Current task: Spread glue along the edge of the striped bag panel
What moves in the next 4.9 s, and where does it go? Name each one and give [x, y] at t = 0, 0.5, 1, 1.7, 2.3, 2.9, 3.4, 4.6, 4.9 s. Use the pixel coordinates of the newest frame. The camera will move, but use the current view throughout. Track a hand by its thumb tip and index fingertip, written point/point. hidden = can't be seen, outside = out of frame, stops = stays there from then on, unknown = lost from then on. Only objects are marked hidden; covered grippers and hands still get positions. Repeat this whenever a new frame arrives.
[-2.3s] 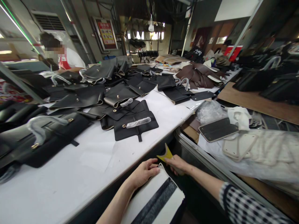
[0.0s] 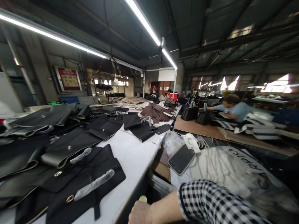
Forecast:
yellow notched scraper tool: [143, 202] outside outside outside outside outside outside hidden hidden

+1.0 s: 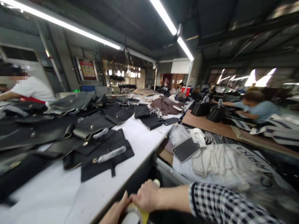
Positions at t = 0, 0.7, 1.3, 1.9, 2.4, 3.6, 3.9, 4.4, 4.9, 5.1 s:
yellow notched scraper tool: [147, 208] [148, 211] [145, 188] [137, 190] [135, 198] outside outside outside outside outside
black and white striped bag panel: [131, 218] outside outside outside outside outside outside outside outside outside
left hand: [134, 193]/[140, 201] [132, 198]/[137, 201] [133, 200]/[137, 196] [132, 201]/[136, 199] outside outside outside outside unknown
right hand: [134, 198]/[142, 199] [134, 195]/[144, 203] [144, 178]/[137, 189] [130, 198]/[129, 199] [122, 194]/[133, 195] outside outside outside unknown

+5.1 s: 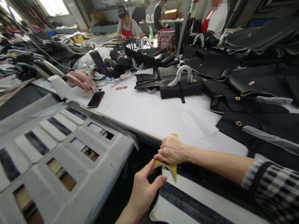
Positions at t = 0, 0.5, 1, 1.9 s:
yellow notched scraper tool: [171, 165] [173, 167] [173, 169] [176, 179]
black and white striped bag panel: [196, 207] [198, 211] [197, 209] [199, 216]
left hand: [159, 170]/[155, 156] [163, 175]/[162, 167] [162, 176]/[161, 164] [163, 166]/[170, 163]
right hand: [156, 157]/[165, 157] [157, 159]/[167, 160] [159, 161]/[169, 162] [164, 166]/[173, 171]

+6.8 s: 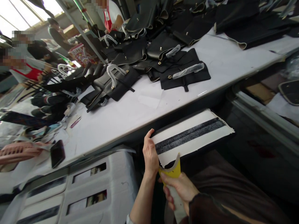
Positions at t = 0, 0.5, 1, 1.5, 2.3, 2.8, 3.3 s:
yellow notched scraper tool: [172, 175] [174, 169] [175, 167] [176, 165] [178, 170] [198, 150] [160, 94]
black and white striped bag panel: [189, 135] [192, 131] [194, 129] [197, 129] [194, 134] [190, 138] [185, 137]
left hand: [149, 139]/[153, 130] [152, 137]/[154, 130] [155, 136]/[156, 130] [157, 135]/[156, 129] [146, 136]/[150, 130] [165, 167]/[146, 146] [158, 164]/[145, 147]

